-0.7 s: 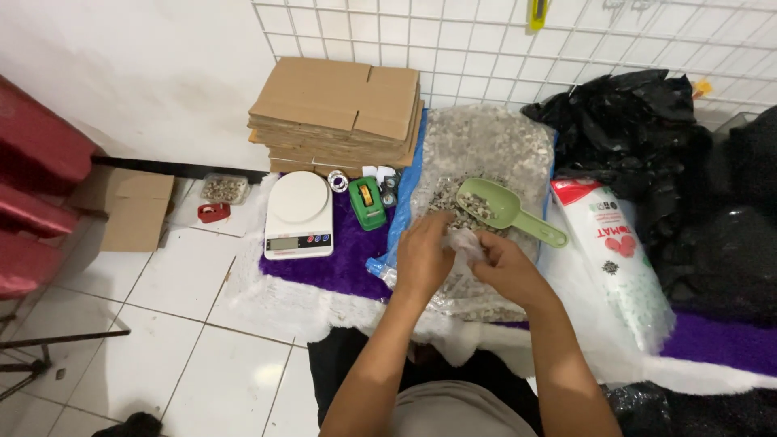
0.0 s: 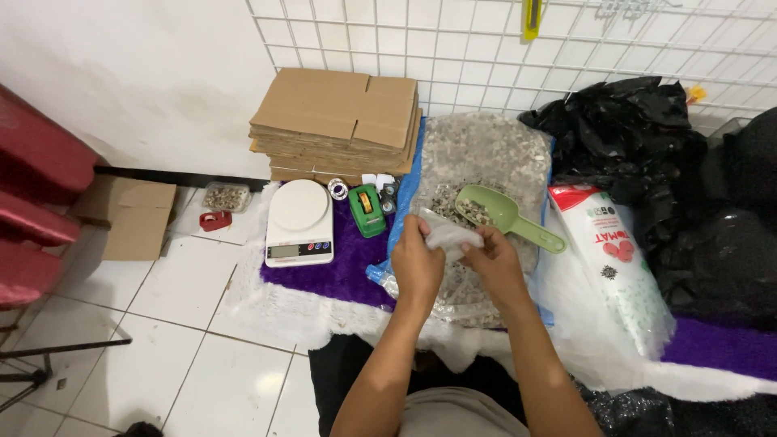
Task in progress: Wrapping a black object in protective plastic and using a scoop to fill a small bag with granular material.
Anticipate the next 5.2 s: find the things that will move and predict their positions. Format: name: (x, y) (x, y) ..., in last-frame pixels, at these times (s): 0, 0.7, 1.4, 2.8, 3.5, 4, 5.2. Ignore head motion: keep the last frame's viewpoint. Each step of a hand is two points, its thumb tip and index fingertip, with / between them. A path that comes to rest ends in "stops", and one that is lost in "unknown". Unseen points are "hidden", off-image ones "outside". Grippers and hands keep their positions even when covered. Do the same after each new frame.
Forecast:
small clear plastic bag: (449, 234) (459, 241) (456, 240) (467, 233) (451, 248) (419, 239) (421, 246)
light green plastic scoop: (503, 215) (503, 215) (503, 215) (503, 215) (503, 215) (503, 215) (536, 265)
left hand: (429, 251)/(426, 235) (463, 257)/(457, 230) (440, 244)/(443, 228) (464, 247)/(454, 220) (413, 222)/(441, 212) (384, 227)/(425, 218) (395, 238)/(425, 223)
right hand: (460, 244)/(469, 236) (464, 243)/(465, 220) (460, 250)/(467, 225) (476, 236)/(485, 211) (474, 242)/(469, 217) (534, 252)/(556, 214) (545, 271)/(551, 271)

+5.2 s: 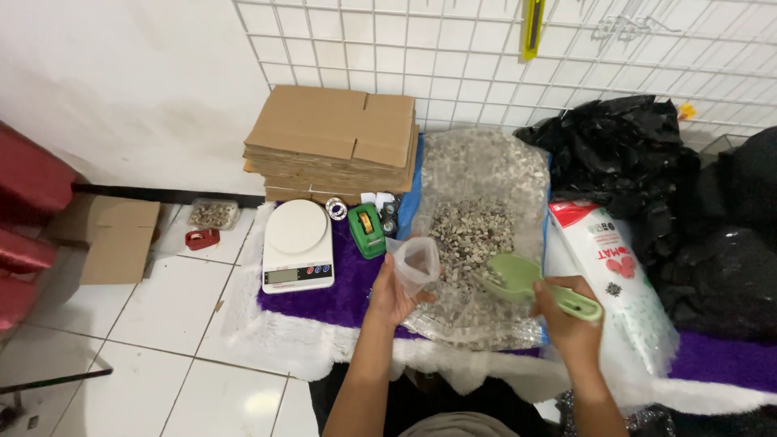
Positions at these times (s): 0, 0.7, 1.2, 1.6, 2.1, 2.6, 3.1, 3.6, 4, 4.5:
small clear plastic bag: (414, 263) (411, 264) (421, 263) (414, 260) (412, 260) (450, 239) (455, 242) (451, 237) (441, 230) (431, 227)
light green plastic scoop: (532, 283) (501, 258) (567, 262) (494, 244) (468, 217) (543, 230) (529, 223) (513, 216) (509, 219) (518, 240)
left hand: (388, 257)/(418, 239) (385, 251)/(416, 246) (403, 250)/(424, 241) (388, 246)/(413, 242) (385, 248)/(413, 242) (432, 221)/(442, 220) (443, 221)/(456, 223) (441, 219)/(457, 225) (429, 212)/(444, 221) (417, 212)/(434, 223)
right hand: (539, 286)/(545, 286) (506, 265)/(512, 261) (603, 280)/(603, 277) (506, 247)/(506, 239) (476, 222)/(477, 212) (576, 229)/(562, 225) (567, 203)/(546, 206) (544, 193)/(528, 194) (526, 208)/(514, 206) (539, 238)/(531, 234)

